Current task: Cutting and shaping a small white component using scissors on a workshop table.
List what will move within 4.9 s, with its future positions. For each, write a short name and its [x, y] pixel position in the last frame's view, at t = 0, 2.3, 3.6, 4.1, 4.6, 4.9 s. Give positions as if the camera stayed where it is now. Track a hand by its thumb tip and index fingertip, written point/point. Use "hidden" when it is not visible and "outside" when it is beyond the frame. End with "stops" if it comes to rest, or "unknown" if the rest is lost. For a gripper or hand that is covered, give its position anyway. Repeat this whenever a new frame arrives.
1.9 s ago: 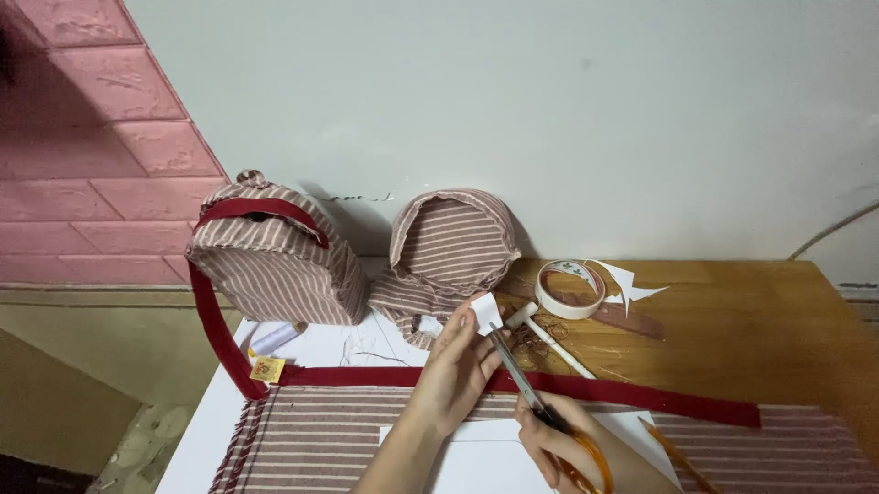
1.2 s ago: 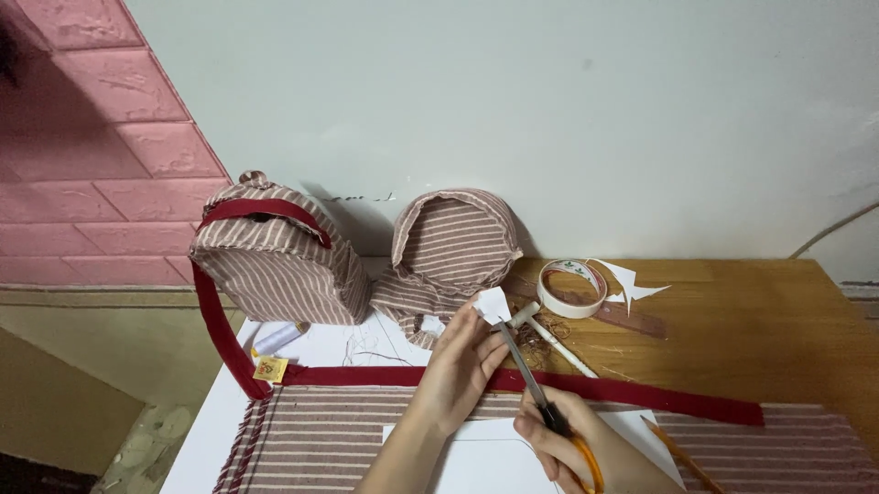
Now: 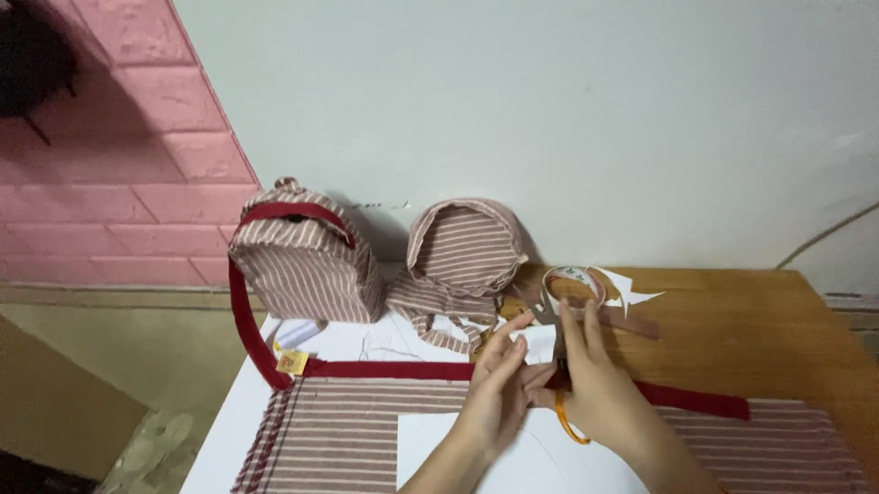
orange-handled scissors: [559, 368] [510, 363] [510, 363] [510, 363] [510, 363] [517, 357]
small white folded strip: [538, 343] [506, 321] [505, 327] [502, 323] [501, 322] [509, 321]
left hand: [526, 339]/[533, 318] [495, 319]/[494, 308] [495, 322]/[501, 311] [491, 321]/[492, 310] [490, 324]/[495, 307] [497, 326]/[501, 309]

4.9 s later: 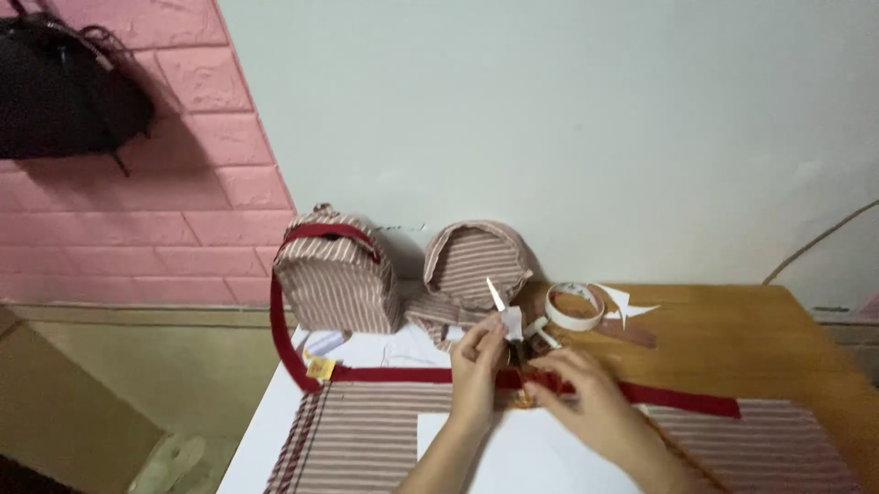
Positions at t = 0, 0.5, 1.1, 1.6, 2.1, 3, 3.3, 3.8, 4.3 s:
orange-handled scissors: [518, 354] [541, 352] [556, 358] [533, 373] [531, 375] [532, 378] [551, 362] [594, 347] [598, 350]
small white folded strip: [511, 324] [530, 324] [479, 300] [469, 297] [476, 302] [475, 303] [481, 303] [546, 341] [553, 347]
left hand: [500, 328]/[504, 314] [523, 330]/[523, 313] [470, 311]/[472, 305] [460, 305]/[471, 302] [468, 310]/[479, 300] [466, 308]/[479, 298] [478, 313]/[472, 292] [540, 349]/[540, 319] [549, 357]/[546, 329]
right hand: [530, 391]/[526, 364] [541, 382]/[549, 336] [552, 390]/[557, 338] [535, 389]/[528, 407] [528, 391]/[524, 410] [533, 395]/[525, 413] [553, 386]/[532, 348] [567, 357]/[584, 351] [567, 360]/[588, 352]

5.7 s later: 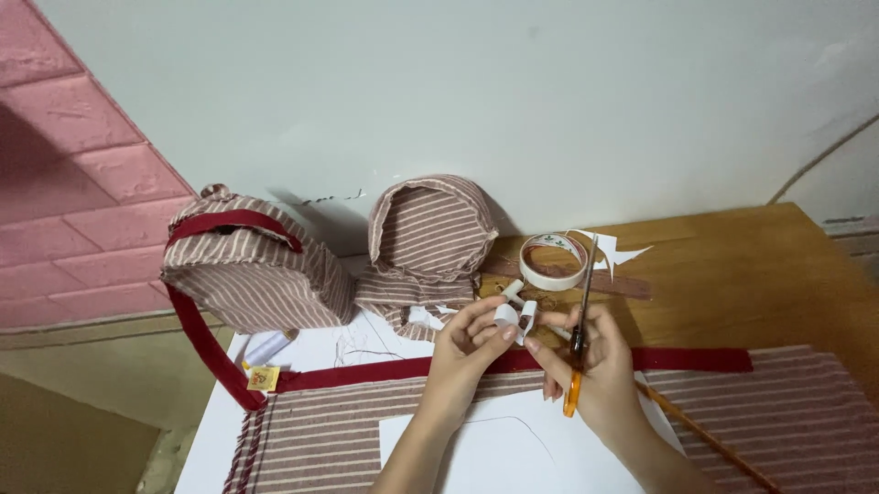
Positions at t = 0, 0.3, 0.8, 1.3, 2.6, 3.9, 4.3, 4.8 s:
orange-handled scissors: [580, 333] [579, 335] [569, 337] [573, 345] [590, 327] [592, 330] stops
left hand: [513, 333]/[505, 299] [515, 332]/[510, 300] [520, 343]/[508, 305] [512, 336]/[504, 297] [523, 346]/[507, 294] [522, 335]/[525, 326] [517, 334]/[505, 289] [530, 343]/[512, 293]
right hand: [534, 347]/[568, 330] [535, 346]/[566, 332] [530, 355]/[557, 338] [522, 361]/[559, 338] [544, 343]/[577, 332] [546, 337]/[576, 331] [554, 326]/[580, 328] [555, 328]/[575, 329]

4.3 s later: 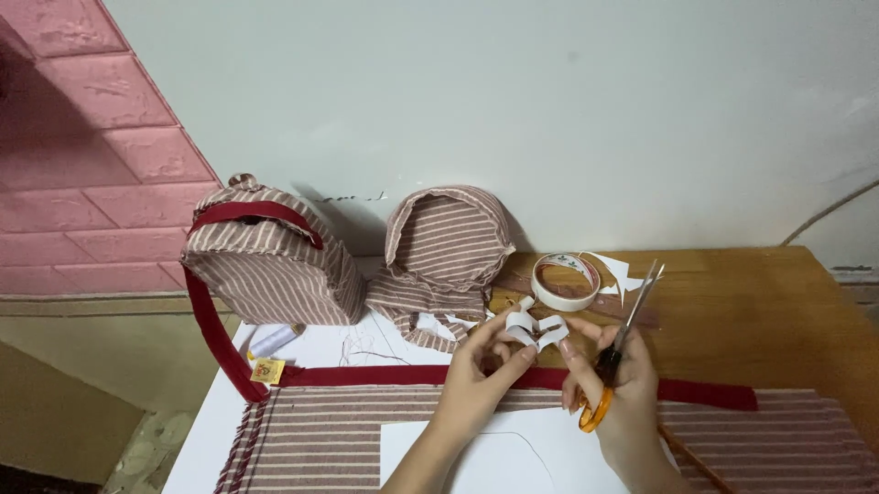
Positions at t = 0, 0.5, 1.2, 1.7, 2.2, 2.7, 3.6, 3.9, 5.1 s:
orange-handled scissors: [613, 353] [609, 353] [598, 357] [567, 367] [528, 401] [530, 402] [533, 401] [533, 402] [542, 387]
small white folded strip: [536, 331] [538, 336] [534, 342] [484, 314] [464, 301] [471, 305] [470, 308] [469, 309] [437, 295]
left hand: [531, 350]/[520, 304] [542, 360]/[526, 309] [535, 353]/[535, 319] [473, 313]/[476, 328] [450, 309]/[455, 293] [459, 310]/[476, 298] [460, 310]/[469, 281] [459, 310]/[468, 281] [428, 302]/[427, 278]
right hand: [568, 346]/[593, 350] [567, 348]/[588, 351] [556, 355]/[578, 357] [546, 376]/[527, 362] [508, 409]/[510, 421] [502, 413]/[508, 422] [508, 408]/[519, 428] [505, 411]/[517, 430] [506, 420]/[519, 371]

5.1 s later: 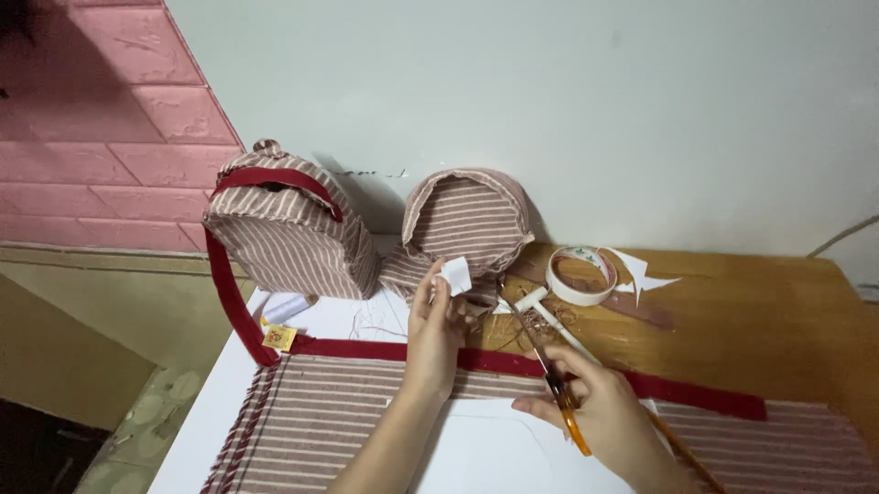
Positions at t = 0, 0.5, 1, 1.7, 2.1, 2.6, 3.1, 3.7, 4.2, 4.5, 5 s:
orange-handled scissors: [552, 376] [569, 377] [490, 329] [512, 333] stops
small white folded strip: [455, 276] [429, 285] [408, 282] [498, 303] [515, 315] [517, 311] [514, 312] [517, 310] [479, 291] [469, 287] [504, 304]
left hand: [445, 282]/[445, 258] [415, 293]/[423, 281] [388, 290]/[395, 279] [487, 305]/[493, 281] [507, 323]/[503, 293] [515, 324]/[510, 291] [521, 330]/[507, 293] [525, 331]/[509, 296] [478, 304]/[465, 274] [468, 297]/[458, 270] [512, 324]/[499, 287]
right hand: [514, 405]/[531, 359] [534, 400]/[547, 358] [497, 365]/[500, 313] [530, 333]/[532, 303] [530, 326]/[528, 302] [527, 330]/[528, 303] [527, 331]/[527, 303] [533, 327]/[526, 300] [506, 344]/[513, 315] [504, 345]/[505, 321] [518, 336]/[518, 298]

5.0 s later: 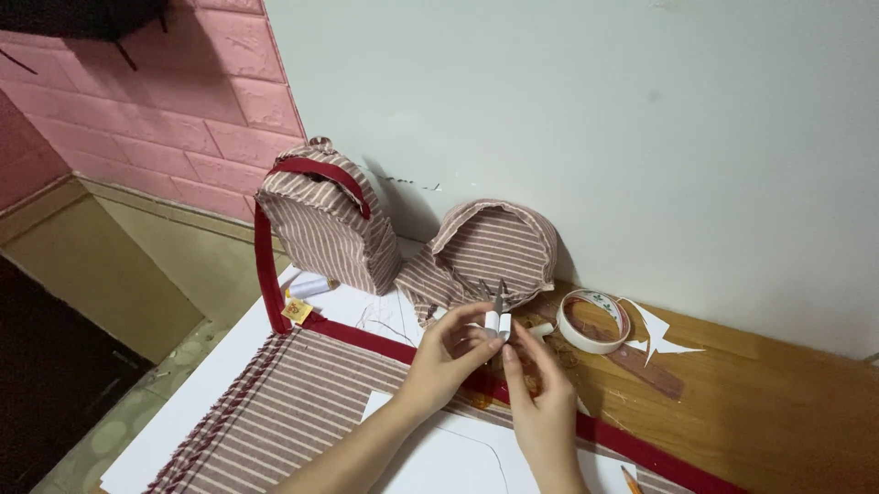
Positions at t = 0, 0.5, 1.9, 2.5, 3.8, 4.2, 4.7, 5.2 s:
orange-handled scissors: [496, 357] [499, 339] [458, 367] stops
small white folded strip: [497, 324] [441, 291] [423, 271] [425, 270] [426, 272] [427, 272] [427, 275] [415, 270]
left hand: [499, 344]/[496, 307] [451, 301]/[443, 274] [409, 277]/[424, 259] [414, 279]/[426, 257] [418, 281]/[429, 258] [419, 282]/[428, 257] [417, 283]/[430, 262] [405, 275]/[410, 273]
right hand: [503, 357]/[514, 322] [481, 381]/[507, 341] [463, 388]/[455, 340] [462, 387]/[457, 336] [468, 381]/[464, 334] [467, 384]/[463, 334] [467, 386]/[462, 338] [474, 380]/[463, 338]

